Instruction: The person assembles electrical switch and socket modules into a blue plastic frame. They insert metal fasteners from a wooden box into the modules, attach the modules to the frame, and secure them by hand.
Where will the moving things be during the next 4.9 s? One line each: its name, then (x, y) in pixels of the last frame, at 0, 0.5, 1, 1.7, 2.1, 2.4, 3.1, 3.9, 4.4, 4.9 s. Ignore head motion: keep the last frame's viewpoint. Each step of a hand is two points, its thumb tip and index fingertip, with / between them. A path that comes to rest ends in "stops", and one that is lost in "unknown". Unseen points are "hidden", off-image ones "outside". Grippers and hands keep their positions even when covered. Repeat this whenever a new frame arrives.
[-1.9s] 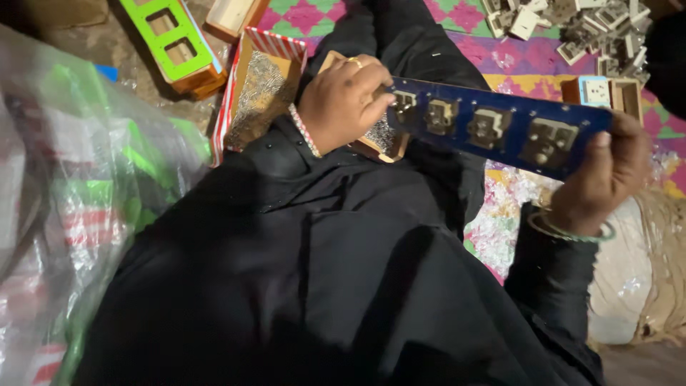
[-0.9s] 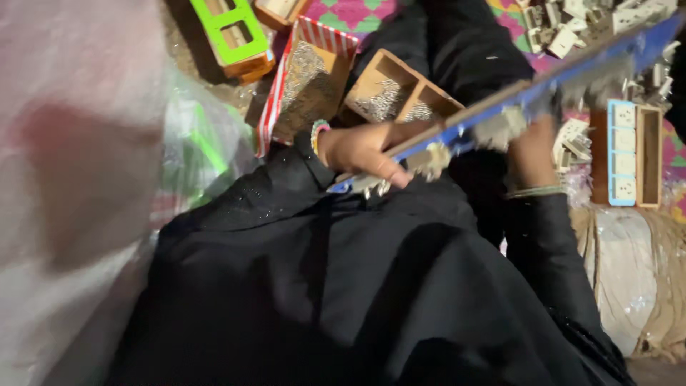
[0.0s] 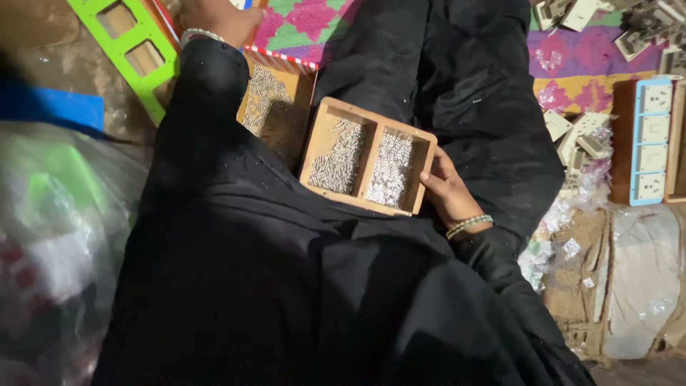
blue switchboard panel with white sockets: (242, 3) (241, 20) (308, 88) (466, 249) (475, 265) (476, 265) (483, 253) (467, 265) stops
two-compartment wooden box of fasteners: (368, 158) (369, 185) stops
right hand: (423, 173)/(423, 144) (438, 169)/(426, 151) (465, 183)/(522, 133) (441, 275)/(481, 230) (446, 276)/(492, 245) (442, 277)/(483, 245) (447, 265)/(485, 230) (437, 281)/(456, 239) (437, 281)/(447, 234) (432, 287)/(437, 240)

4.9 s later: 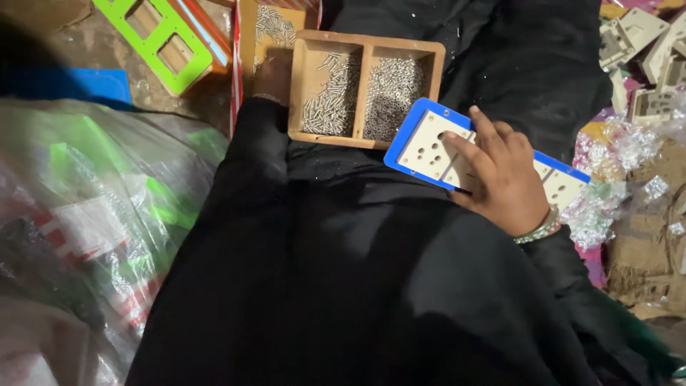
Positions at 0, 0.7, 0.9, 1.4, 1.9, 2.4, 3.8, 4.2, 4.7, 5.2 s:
blue switchboard panel with white sockets: (486, 163) (497, 164) (498, 168) (506, 173) (509, 175) (508, 175) (584, 149) (560, 147) (558, 147) (554, 150)
left hand: (293, 61)/(291, 57) (270, 38)/(271, 38) (276, 24)/(273, 21) (436, 101)/(437, 95) (433, 132)/(439, 119) (426, 143)/(440, 120) (388, 84)/(389, 81) (384, 87)/(379, 87) (399, 92)/(394, 96) (499, 85)/(494, 81)
right hand: (457, 194)/(449, 134) (460, 196)/(450, 139) (460, 196)/(450, 139) (465, 196)/(455, 141) (464, 197)/(453, 142) (464, 194)/(455, 143) (557, 180)/(594, 66) (595, 150)/(542, 93) (618, 121)/(536, 81) (623, 126)/(531, 80)

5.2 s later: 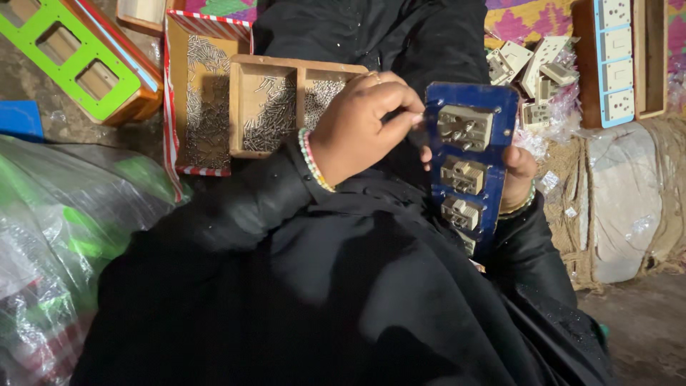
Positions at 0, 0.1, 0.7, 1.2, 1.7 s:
right hand: (513, 150)/(444, 112) (509, 153)/(442, 117) (496, 160)/(433, 133) (489, 163)/(429, 129) (489, 163)/(431, 129)

